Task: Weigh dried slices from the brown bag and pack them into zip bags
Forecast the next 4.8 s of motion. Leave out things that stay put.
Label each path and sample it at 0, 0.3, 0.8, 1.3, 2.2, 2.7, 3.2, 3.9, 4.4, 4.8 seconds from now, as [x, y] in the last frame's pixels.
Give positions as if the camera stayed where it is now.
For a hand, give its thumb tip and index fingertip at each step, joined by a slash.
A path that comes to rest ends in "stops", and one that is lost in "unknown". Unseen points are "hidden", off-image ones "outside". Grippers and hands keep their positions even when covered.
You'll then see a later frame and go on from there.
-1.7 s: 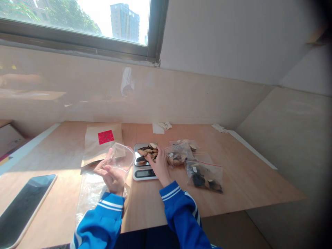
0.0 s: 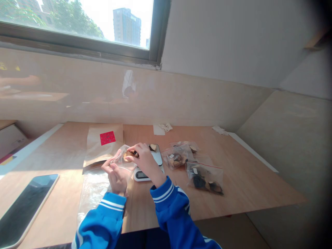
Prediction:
clear zip bag with red seal: [122, 167] [123, 169] [121, 167] [122, 167] [124, 168] [124, 168] [124, 169] [122, 166] [134, 164] [146, 167]
few dried slices: [153, 147] [153, 147] [153, 147] [153, 147] [153, 147] [147, 149] [129, 154] hidden hidden hidden
left hand: [113, 164]/[114, 160] [113, 164]/[113, 159] [105, 165]/[108, 162] [108, 164]/[110, 162] [110, 162]/[112, 161] [110, 162]/[112, 161] [110, 162]/[112, 161] [104, 162]/[108, 163] [120, 172]/[122, 163] [129, 166]/[128, 160]
right hand: [127, 154]/[126, 152] [120, 154]/[118, 158] [141, 156]/[140, 151] [144, 157]/[142, 154] [143, 146]/[139, 142] [148, 151]/[146, 148] [134, 153]/[129, 152] [139, 157]/[139, 153] [148, 163]/[147, 152] [165, 160]/[157, 159]

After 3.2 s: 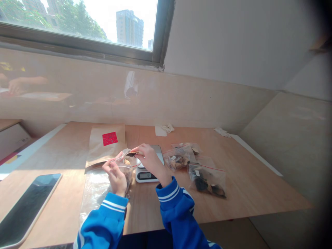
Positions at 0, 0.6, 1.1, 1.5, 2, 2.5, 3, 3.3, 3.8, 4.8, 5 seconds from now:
clear zip bag with red seal: [126, 169] [124, 167] [136, 165] [148, 168] [152, 172] [151, 176] [152, 178] [152, 180] stops
left hand: [113, 163]/[114, 162] [106, 162]/[110, 163] [123, 173]/[124, 164] [131, 167]/[130, 161] [135, 171]/[136, 169] [132, 169]/[133, 169] [133, 174]/[133, 171] [133, 173]/[133, 174] [133, 173]/[134, 172] [136, 173]/[136, 171] [139, 174]/[139, 171]
right hand: [136, 154]/[131, 153] [141, 157]/[141, 153] [150, 164]/[150, 153] [167, 161]/[160, 160] [167, 164]/[160, 154] [170, 167]/[165, 166] [173, 169]/[169, 168] [173, 169]/[169, 169] [175, 169]/[170, 169] [169, 171]/[168, 170] [166, 172]/[164, 171]

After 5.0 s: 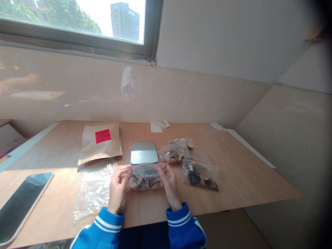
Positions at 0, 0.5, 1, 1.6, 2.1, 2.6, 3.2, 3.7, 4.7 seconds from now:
clear zip bag with red seal: [145, 178] [145, 179] [145, 179] [145, 180] [144, 180] [144, 181] [144, 183] stops
left hand: [132, 171]/[132, 168] [130, 172]/[130, 170] [132, 174]/[133, 170] [134, 174]/[132, 173] [134, 175]/[134, 173] [136, 175]/[137, 177] [139, 177]/[140, 179] [139, 177]/[141, 179] [141, 179]/[140, 180]
right hand: [159, 168]/[158, 167] [159, 168]/[158, 169] [160, 169]/[156, 167] [156, 170]/[154, 172] [157, 171]/[154, 171] [152, 174]/[150, 174] [152, 175]/[149, 175] [149, 177]/[149, 180] [145, 179]/[146, 182]

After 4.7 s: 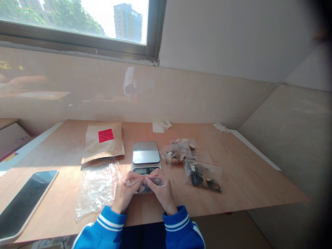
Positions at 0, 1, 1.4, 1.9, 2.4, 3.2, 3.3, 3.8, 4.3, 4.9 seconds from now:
clear zip bag with red seal: [144, 184] [143, 182] [172, 169] [177, 159] [180, 153] stops
brown paper bag with red label: [103, 142] [103, 142] [103, 142] [103, 142] [105, 140] [105, 145] [107, 146] [109, 146] [109, 144] [108, 143]
right hand: [147, 178]/[147, 181] [164, 168]/[155, 174] [191, 151]/[183, 162] [183, 156]/[182, 150] [163, 154]/[162, 148] unknown

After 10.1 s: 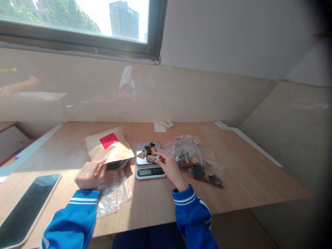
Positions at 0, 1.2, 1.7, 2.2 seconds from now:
right hand: [157, 159]/[153, 153] [116, 171]/[111, 165] [108, 163]/[106, 158] [120, 170]/[119, 171]

